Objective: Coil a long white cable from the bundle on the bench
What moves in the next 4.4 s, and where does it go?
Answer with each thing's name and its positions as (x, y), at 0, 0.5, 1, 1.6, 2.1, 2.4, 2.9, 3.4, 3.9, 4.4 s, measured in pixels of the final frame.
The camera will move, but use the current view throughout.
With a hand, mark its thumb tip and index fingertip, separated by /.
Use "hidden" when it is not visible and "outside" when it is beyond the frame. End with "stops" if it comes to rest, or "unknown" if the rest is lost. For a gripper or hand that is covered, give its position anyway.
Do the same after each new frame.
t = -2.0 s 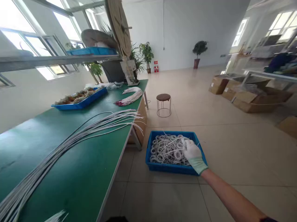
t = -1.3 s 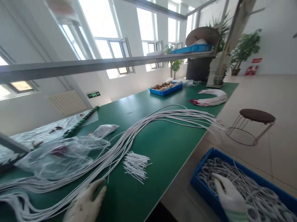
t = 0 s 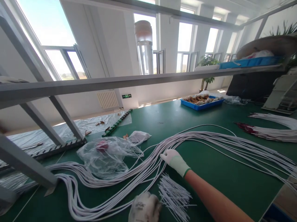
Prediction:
long white cable: (162, 160) (164, 161) (163, 153) stops
left hand: (156, 203)/(159, 206) (146, 188)/(141, 174) (142, 170)/(142, 160) (148, 177)/(148, 168) (140, 166)/(138, 158) (140, 170)/(139, 162) (140, 168)/(139, 162) (140, 167)/(137, 161) (141, 166)/(139, 162) (141, 167)/(140, 162)
right hand: (160, 156)/(163, 157) (161, 159)/(164, 160) (160, 150)/(162, 152) (164, 153)/(164, 156) stops

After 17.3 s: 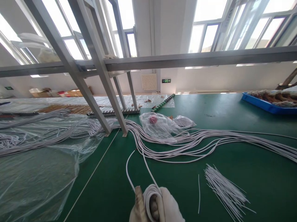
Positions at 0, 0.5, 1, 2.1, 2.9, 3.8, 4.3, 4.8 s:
long white cable: hidden (167, 191) (163, 199) (165, 202) (170, 204) (168, 211) (167, 215) (175, 220)
white twist tie: (199, 194) (199, 194) (199, 194) (199, 194) (199, 194) (191, 198) (186, 201) (170, 209)

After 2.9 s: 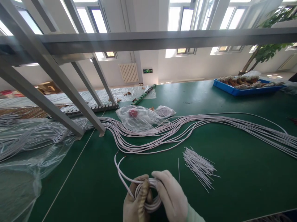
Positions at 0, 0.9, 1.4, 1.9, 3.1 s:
long white cable: (149, 194) (147, 202) (146, 206) (155, 207) (154, 209)
white twist tie: (179, 171) (172, 180) (167, 184) (150, 199) hidden
right hand: (162, 178)/(155, 174) (181, 188)/(176, 181) (176, 187)/(168, 185) (156, 198)/(157, 195) (153, 191)/(147, 183)

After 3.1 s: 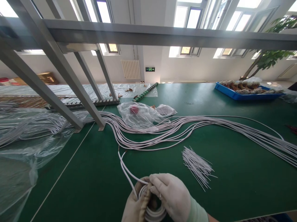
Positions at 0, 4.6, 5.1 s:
white twist tie: hidden (155, 191) (157, 204)
right hand: (152, 187)/(146, 179) (158, 197)/(153, 188) (160, 217)/(168, 215)

